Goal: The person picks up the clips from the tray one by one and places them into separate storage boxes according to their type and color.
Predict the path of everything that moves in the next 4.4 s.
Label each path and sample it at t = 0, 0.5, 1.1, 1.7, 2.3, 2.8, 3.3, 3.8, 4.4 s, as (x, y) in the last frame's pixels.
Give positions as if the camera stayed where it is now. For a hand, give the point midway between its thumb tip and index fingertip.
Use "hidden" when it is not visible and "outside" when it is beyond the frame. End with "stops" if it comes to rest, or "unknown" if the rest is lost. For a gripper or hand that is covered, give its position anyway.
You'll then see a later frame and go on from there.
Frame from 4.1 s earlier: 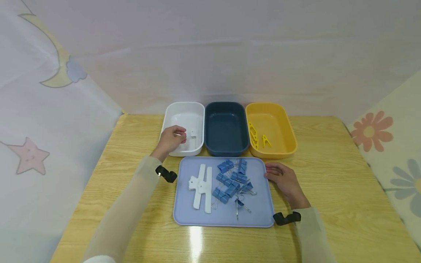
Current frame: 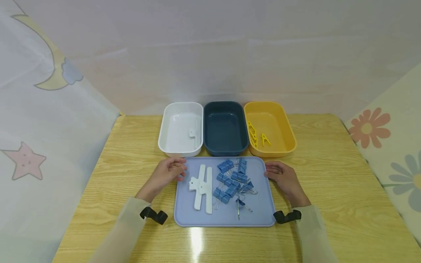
large white plastic clip: (198, 186) (198, 186) (198, 186) (198, 185) (198, 185) (198, 184) (197, 182) (194, 181) (193, 178)
left hand: (189, 166) (190, 170) (194, 175) (197, 179) (198, 180) (197, 179) (196, 177) (194, 176) (192, 173)

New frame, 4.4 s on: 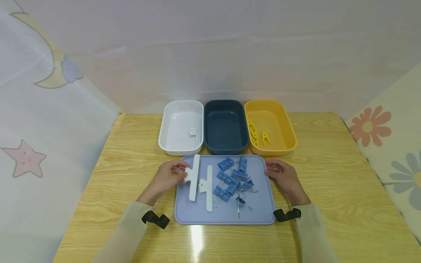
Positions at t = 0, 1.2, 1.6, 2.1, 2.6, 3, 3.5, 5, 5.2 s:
large white plastic clip: (193, 177) (191, 170) (190, 166) (188, 160) (186, 154) (184, 150) (183, 145) (183, 137) (183, 135)
left hand: (192, 172) (190, 165) (188, 160) (186, 155) (183, 149) (182, 145) (180, 140) (180, 133) (180, 131)

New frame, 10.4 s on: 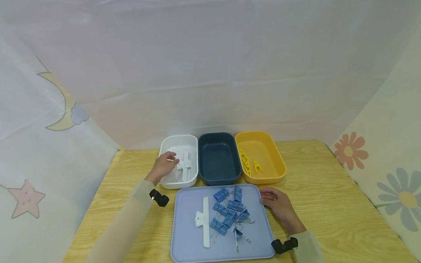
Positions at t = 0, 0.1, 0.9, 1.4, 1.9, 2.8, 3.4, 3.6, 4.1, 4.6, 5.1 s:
left hand: (180, 157) (180, 157) (183, 162) (184, 165) (185, 168) (186, 173) (187, 176) (187, 177) (188, 180) (189, 183) (191, 187)

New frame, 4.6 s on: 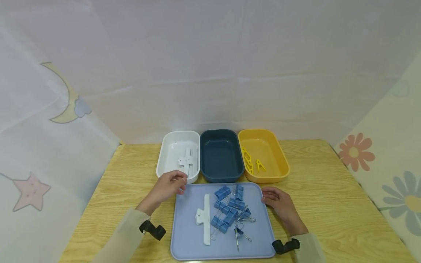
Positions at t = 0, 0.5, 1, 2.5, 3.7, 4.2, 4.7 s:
left hand: (191, 180) (192, 184) (194, 187) (198, 199) (203, 205) (202, 208) (204, 212)

